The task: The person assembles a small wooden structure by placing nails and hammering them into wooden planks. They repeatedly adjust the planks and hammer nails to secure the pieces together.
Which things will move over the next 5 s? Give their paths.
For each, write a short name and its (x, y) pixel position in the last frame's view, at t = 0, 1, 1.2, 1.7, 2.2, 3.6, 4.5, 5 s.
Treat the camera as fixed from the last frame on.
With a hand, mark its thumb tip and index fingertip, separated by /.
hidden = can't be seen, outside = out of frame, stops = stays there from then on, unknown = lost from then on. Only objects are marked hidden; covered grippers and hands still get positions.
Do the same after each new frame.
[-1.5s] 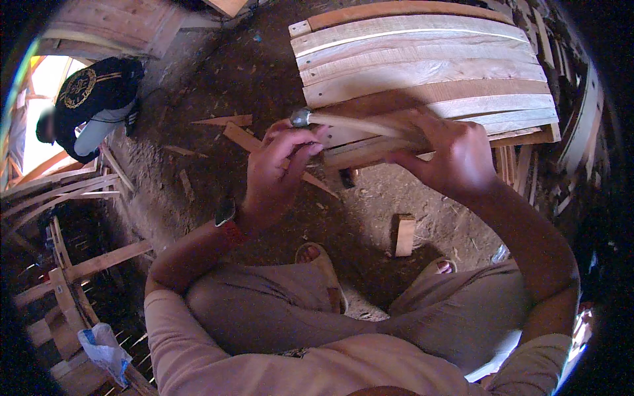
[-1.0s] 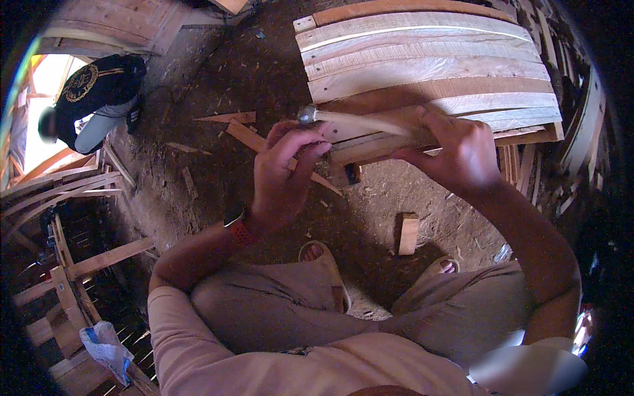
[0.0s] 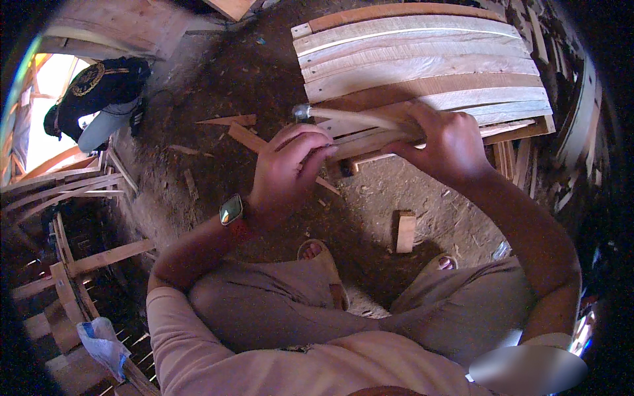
hammer with wooden handle: (359, 118) (394, 126) (390, 143) (408, 109) (404, 97) (390, 144) (394, 133) (481, 16)
pale wooden plank: (404, 138) (439, 126) stops
left hand: (330, 151)/(328, 143) (336, 144)/(328, 137) (334, 145)/(327, 137) (336, 146)/(327, 138) (335, 144)/(327, 136) (335, 147)/(329, 140) (336, 146)/(329, 137) (421, 201)/(431, 172)
right hand: (399, 149)/(411, 112) (457, 177)/(457, 162) (458, 177)/(456, 160) (461, 176)/(457, 161) (467, 173)/(466, 161) (460, 181)/(455, 164) (455, 182)/(455, 169) (531, 109)/(524, 106)

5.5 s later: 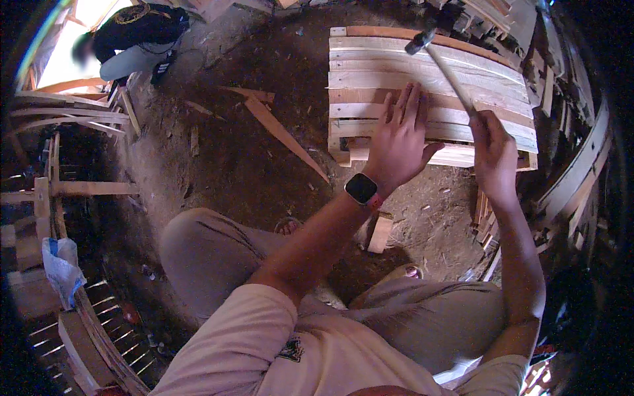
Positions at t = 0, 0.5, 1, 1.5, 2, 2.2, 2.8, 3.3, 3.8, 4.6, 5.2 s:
hammer with wooden handle: (448, 75) (445, 77) (454, 78) (456, 79) (435, 82) (437, 53) (422, 39) (432, 41) (428, 53) (411, 105) (399, 114)
pale wooden plank: (438, 134) (437, 133) (425, 126) (419, 122) (411, 117) stops
left hand: (441, 146)/(422, 95) (436, 148)/(423, 106) (427, 148)/(410, 92) (430, 150)/(407, 93) (425, 140)/(407, 93) (427, 140)/(408, 92) (414, 140)/(408, 103) (402, 135)/(409, 106) (408, 139)/(409, 107) (404, 136)/(407, 112) (402, 138)/(406, 112)
right hand: (475, 120)/(476, 119) (469, 122)/(470, 107) (475, 122)/(476, 112) (476, 122)/(477, 112) (470, 127)/(468, 130) (459, 96)/(462, 105) (441, 76)/(440, 86) (450, 83)/(445, 94) (454, 95)/(450, 98) (448, 152)/(441, 124) (449, 152)/(440, 127)

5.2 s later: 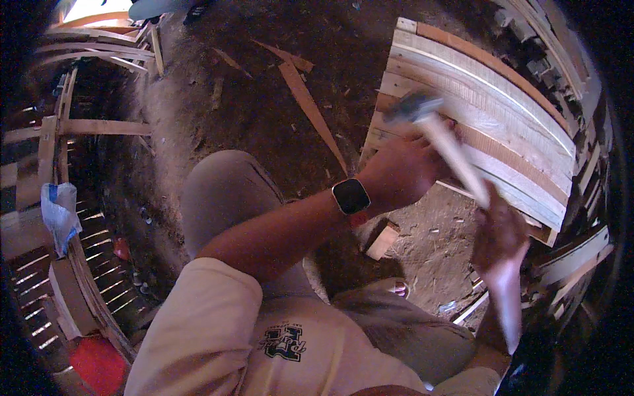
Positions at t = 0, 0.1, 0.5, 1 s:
hammer with wooden handle: (448, 148) (441, 146) (490, 134) (444, 147)

